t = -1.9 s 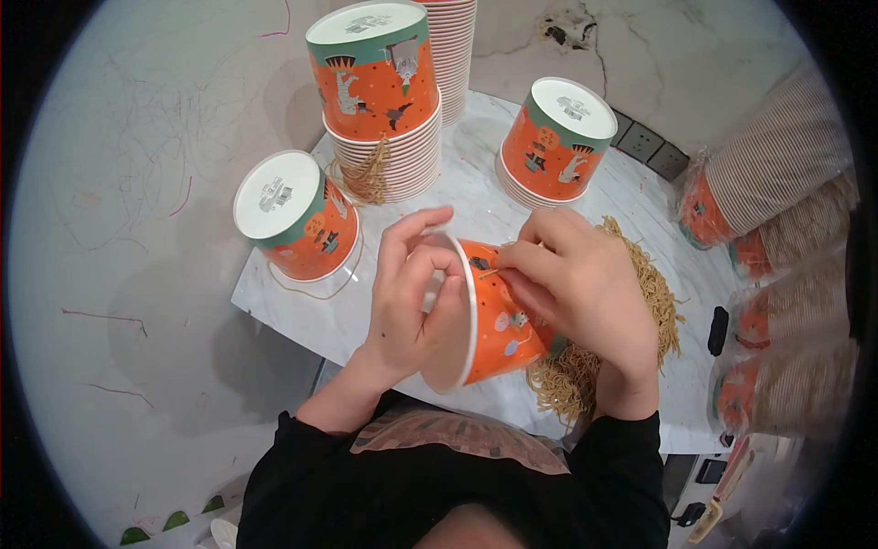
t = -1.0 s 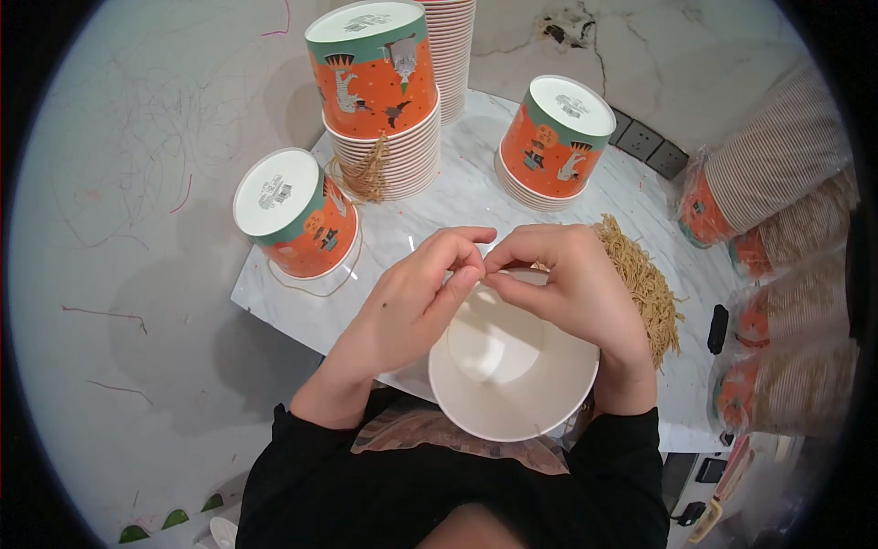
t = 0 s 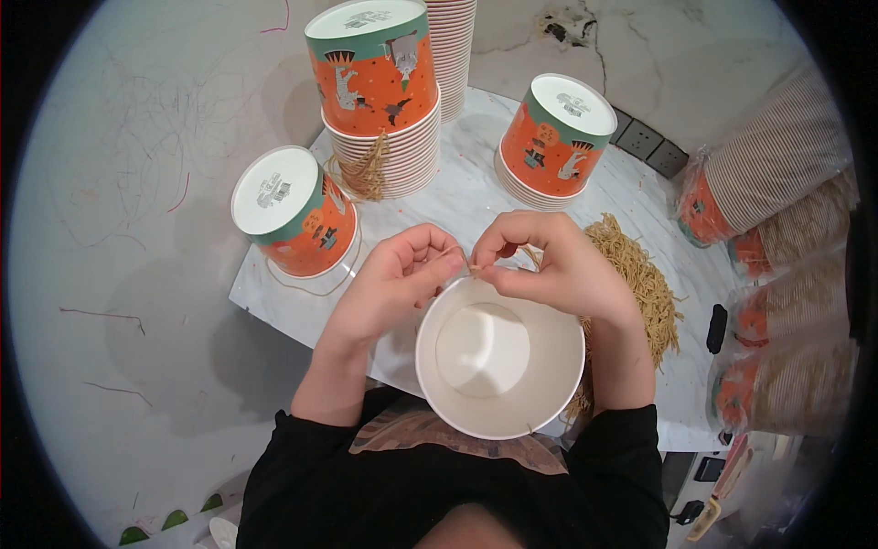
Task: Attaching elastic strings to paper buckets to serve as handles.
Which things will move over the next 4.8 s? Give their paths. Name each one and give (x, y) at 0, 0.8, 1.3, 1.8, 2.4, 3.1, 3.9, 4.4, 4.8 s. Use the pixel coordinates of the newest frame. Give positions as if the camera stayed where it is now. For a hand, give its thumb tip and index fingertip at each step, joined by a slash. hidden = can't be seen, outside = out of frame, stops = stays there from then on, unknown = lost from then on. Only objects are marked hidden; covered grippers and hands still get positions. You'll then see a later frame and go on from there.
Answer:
orange and green paper bucket: (499, 354) (499, 349) (499, 355) (499, 352) (497, 351) (493, 341) stops
tan elastic string: (471, 266) (476, 259) (478, 257) (469, 263) (469, 261) (469, 244) stops
left hand: (456, 255)/(457, 261) (461, 263)/(454, 254) (455, 264)/(463, 252) (468, 247)/(470, 245) (462, 247)/(463, 246) (460, 241)/(460, 230) (463, 239)/(461, 229) (464, 234)/(456, 221) (452, 243)/(456, 235)
right hand: (492, 274)/(492, 268) (487, 254)/(482, 235) (492, 268)/(490, 242) (474, 288)/(491, 261) (485, 264)/(495, 253) (484, 254)/(489, 241) (482, 239)/(485, 231) (482, 250)/(488, 237) (477, 244)/(481, 240)

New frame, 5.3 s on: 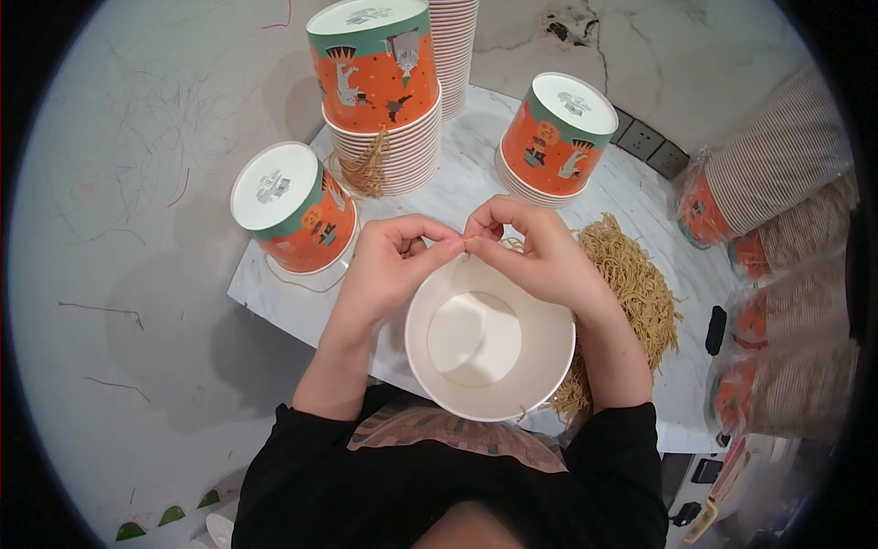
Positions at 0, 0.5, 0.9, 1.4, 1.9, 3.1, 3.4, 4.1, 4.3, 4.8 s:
orange and green paper bucket: (490, 336) (488, 336) (487, 334) (486, 335) (485, 339) (489, 346) (489, 346) (487, 344) (489, 350) (488, 354)
left hand: (456, 246)/(459, 242) (446, 241)/(449, 239) (438, 242)/(440, 241) (440, 234)/(442, 230) (443, 245)/(445, 245) (438, 254)/(442, 251) (437, 257)/(438, 256) (439, 235)/(443, 238) (443, 234)/(447, 237) (443, 237)/(440, 222)
right hand: (474, 247)/(476, 242) (472, 260)/(484, 248) (487, 258)/(498, 248) (483, 261)/(492, 250) (478, 267)/(489, 253) (469, 251)/(474, 247) (468, 256)/(473, 251) (469, 245)/(474, 249) (463, 237)/(466, 254) (457, 256)/(458, 264)

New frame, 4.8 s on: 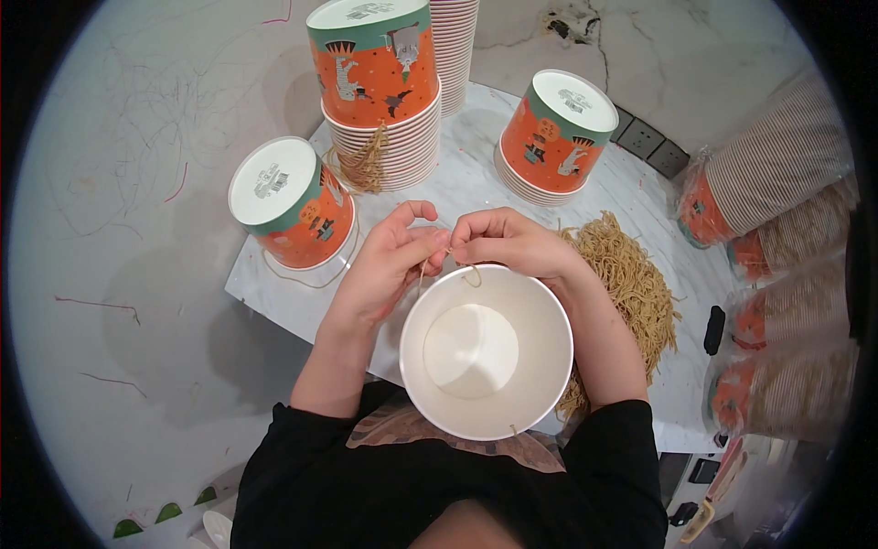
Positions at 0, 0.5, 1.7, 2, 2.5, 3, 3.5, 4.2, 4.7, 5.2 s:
orange and green paper bucket: (486, 351) (478, 353) (487, 374) (487, 348) (403, 244) (226, 169) (235, 184) (236, 184) (265, 201) (256, 189)
tan elastic string: (450, 254) (407, 266) (487, 287) (484, 258) (309, 154) (274, 184) (263, 185) (274, 190) (275, 204) (277, 219)
left hand: (441, 232)/(438, 218) (412, 226)/(411, 229) (390, 401)/(425, 361) (413, 396)/(411, 359) (292, 245)/(335, 219) (216, 253)/(260, 203) (225, 244)/(271, 204) (223, 249)/(261, 211) (232, 263)/(279, 251) (230, 244)/(277, 232)
right hand: (455, 252)/(456, 260) (463, 255)/(462, 262) (470, 214)/(461, 221) (470, 208)/(461, 215) (489, 259)/(456, 157) (461, 220)/(449, 193) (451, 232)/(443, 215) (335, 177)/(313, 132) (346, 199)/(330, 146) (305, 244)/(322, 137)

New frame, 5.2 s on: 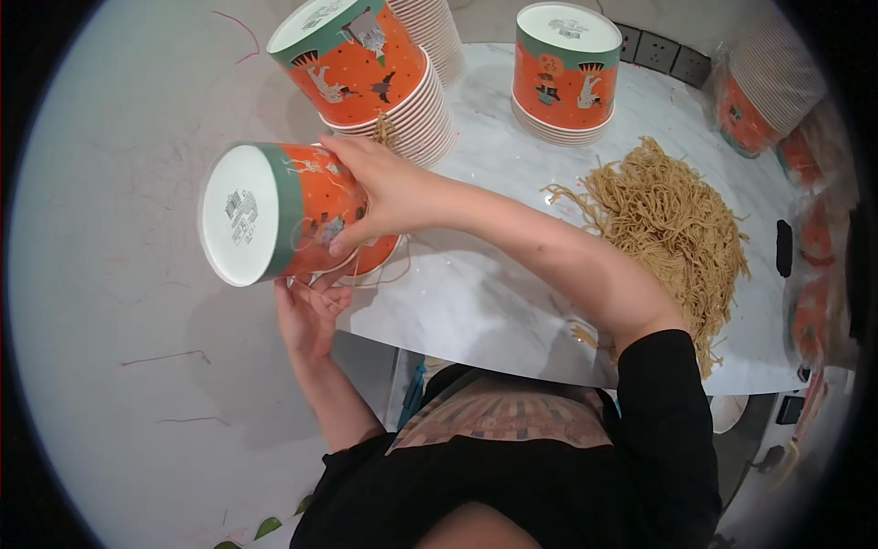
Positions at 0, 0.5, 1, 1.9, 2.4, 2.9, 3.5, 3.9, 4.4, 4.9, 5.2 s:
orange and green paper bucket: (281, 213) (302, 207) (318, 215) stops
tan elastic string: (310, 233) (309, 207) (335, 224) stops
orange and green paper bucket: (565, 67) (565, 67) (565, 67) (565, 67) (570, 65) (578, 83) outside (513, 64) (490, 87) (499, 113) (508, 134)
short stack of paper buckets: (561, 130) (561, 130) (561, 130) (561, 130) (561, 130) (579, 158) (578, 75) stops
left hand: (275, 269)/(318, 245) (295, 263)/(267, 250) (337, 265)/(281, 246) (333, 261)/(257, 260) (457, 224)/(416, 174) (531, 160)/(490, 146) (534, 150)/(487, 128) (481, 185)/(419, 132) (510, 170)/(500, 152) (515, 196)/(494, 164) (499, 187)/(469, 159)
right hand: (341, 250)/(327, 145) (342, 241)/(344, 178) (353, 244)/(362, 190) (530, 77)/(538, 62) (595, 72)/(600, 56) (604, 73)/(610, 60) (690, 13)/(699, 4) (635, 54)/(625, 58) (606, 83)/(611, 76) (658, 145)/(656, 136) (606, 239)/(598, 214)

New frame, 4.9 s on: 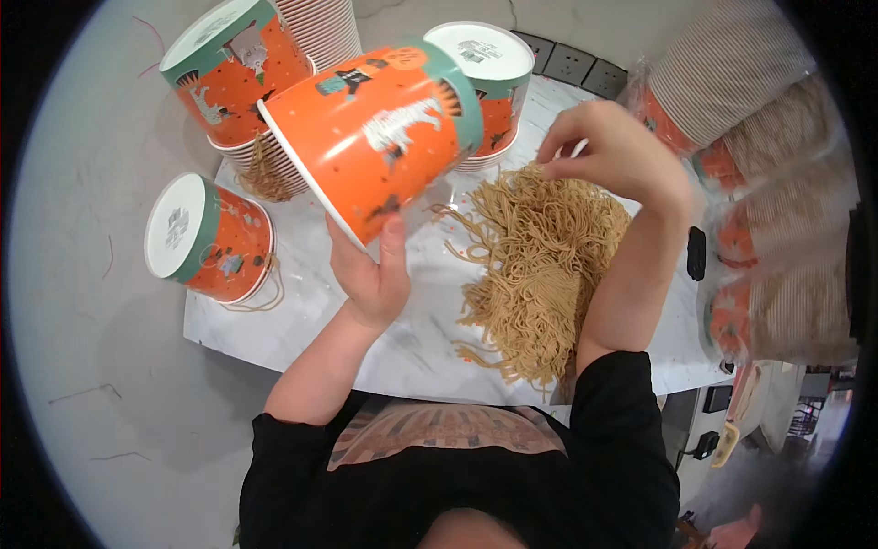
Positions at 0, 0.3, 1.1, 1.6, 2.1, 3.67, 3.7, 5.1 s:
orange and green paper bucket: (375, 135) (380, 157) (372, 166) (356, 168) stops
tan elastic string: hidden hidden (436, 161) (399, 205) (483, 118) (286, 287) (282, 291) (410, 236)
left hand: (392, 219)/(371, 186) (375, 210)/(347, 181) (413, 212)/(370, 167) (374, 210)/(370, 202) (216, 232)/(240, 199) (159, 318)/(163, 317) (159, 319)/(163, 318) (406, 225)/(400, 236)
right hand: (553, 162)/(552, 153) (496, 256)/(489, 231) (447, 161)/(451, 157) (421, 209)/(424, 199) (550, 113)/(545, 116) (622, 155)/(624, 157) (622, 151)/(624, 152) (398, 278)/(383, 220)

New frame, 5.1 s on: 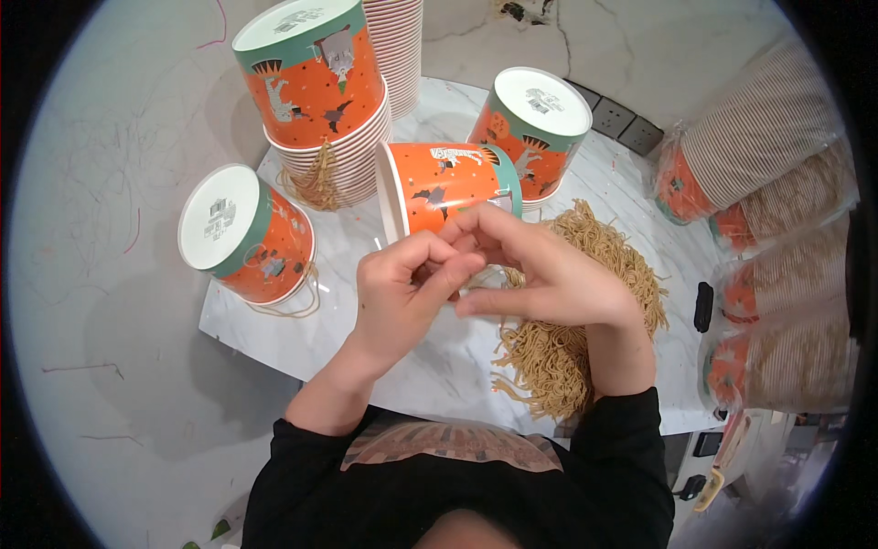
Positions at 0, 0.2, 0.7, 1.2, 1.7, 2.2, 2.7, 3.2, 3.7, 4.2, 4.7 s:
orange and green paper bucket: (447, 192) (447, 192) (447, 192) (454, 211) (454, 212) (456, 216) (460, 216) (458, 218) (455, 226) (455, 232) (462, 232)
tan elastic string: (473, 272) (477, 253) (453, 225) (476, 199) (474, 213) (466, 223) (459, 224) (464, 201) (454, 209) stops
left hand: (469, 260)/(460, 269) (462, 249)/(450, 266) (372, 218)/(390, 218) (446, 226)/(444, 186) (450, 235)/(449, 199) (450, 231)/(455, 229) (452, 240)/(457, 232) (436, 234)/(412, 181) (447, 239)/(440, 193) (431, 223)/(453, 203) (447, 227)/(462, 216)
right hand: (461, 311)/(450, 253) (461, 287)/(460, 255) (488, 232)/(485, 222) (490, 207)/(493, 194) (491, 215)/(496, 201) (490, 230)/(488, 223) (474, 232)/(477, 222) (477, 212)/(482, 197) (468, 210)/(477, 200) (465, 219)/(473, 205) (472, 217)/(477, 203)

